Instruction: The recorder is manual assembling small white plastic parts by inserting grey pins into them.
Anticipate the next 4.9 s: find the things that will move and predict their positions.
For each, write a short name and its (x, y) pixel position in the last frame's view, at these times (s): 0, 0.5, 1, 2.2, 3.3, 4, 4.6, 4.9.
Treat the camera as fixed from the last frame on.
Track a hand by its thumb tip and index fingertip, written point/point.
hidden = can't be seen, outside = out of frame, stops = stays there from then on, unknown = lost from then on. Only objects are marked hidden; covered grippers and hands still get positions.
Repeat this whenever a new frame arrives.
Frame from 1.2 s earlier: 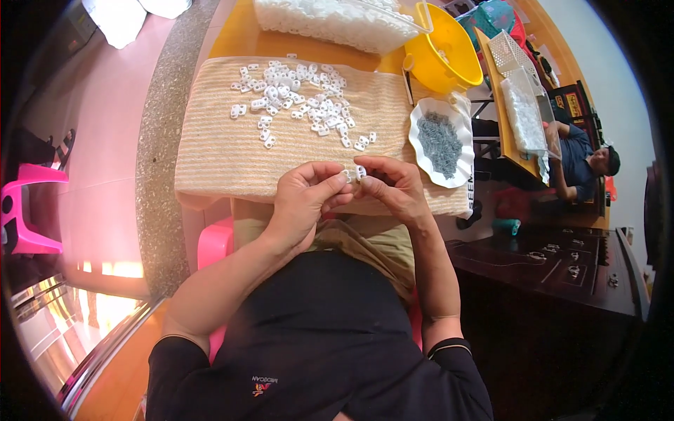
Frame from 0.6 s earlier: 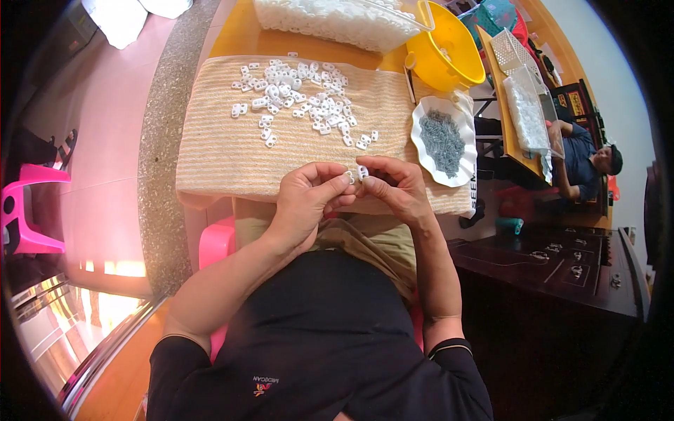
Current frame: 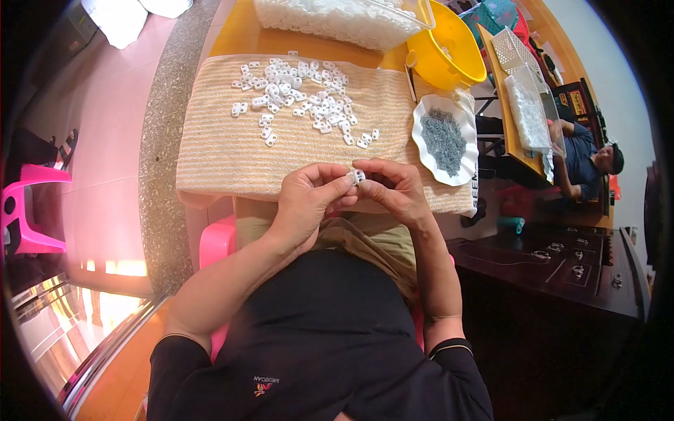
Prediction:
white plastic part with holes: (359, 177) (359, 177) (360, 181) (361, 184) (373, 170) hidden hidden hidden
left hand: (348, 177)/(349, 174) (348, 180)/(349, 176) (349, 182)/(350, 178) (351, 185)/(352, 181) (356, 182)/(356, 181) (361, 190)/(359, 185) stops
right hand: (363, 185)/(354, 166) (363, 187)/(354, 168) (367, 186)/(355, 169) (367, 194)/(355, 173) (374, 174)/(371, 165) (425, 109)/(423, 108) (475, 26)/(475, 22) (455, 56)/(455, 53)

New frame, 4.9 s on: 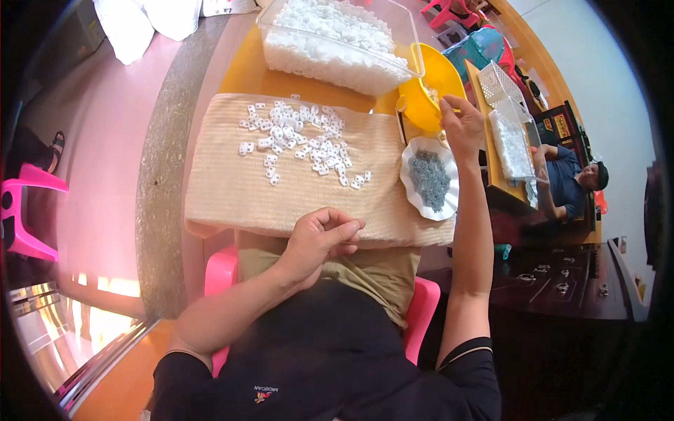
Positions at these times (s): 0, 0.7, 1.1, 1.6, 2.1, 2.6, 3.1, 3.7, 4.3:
small translucent plastic insert: hidden hidden hidden (345, 166) (344, 201) (338, 203) (340, 202) (339, 203) (343, 212)
left hand: (353, 225)/(353, 223) (354, 228)/(354, 225) (356, 227)/(356, 226) (341, 209)/(340, 204) (340, 206)/(340, 206) (340, 207)/(339, 209) (341, 206)/(341, 208) (340, 208)/(339, 208) (342, 215)/(342, 215)
right hand: (443, 101)/(443, 97) (348, 134)/(347, 127) (341, 131)/(345, 127) (353, 168)/(358, 169) (353, 206)/(353, 202) (331, 151)/(331, 140) (303, 141)/(297, 131) (356, 172)/(356, 158) (420, 207)/(428, 195)

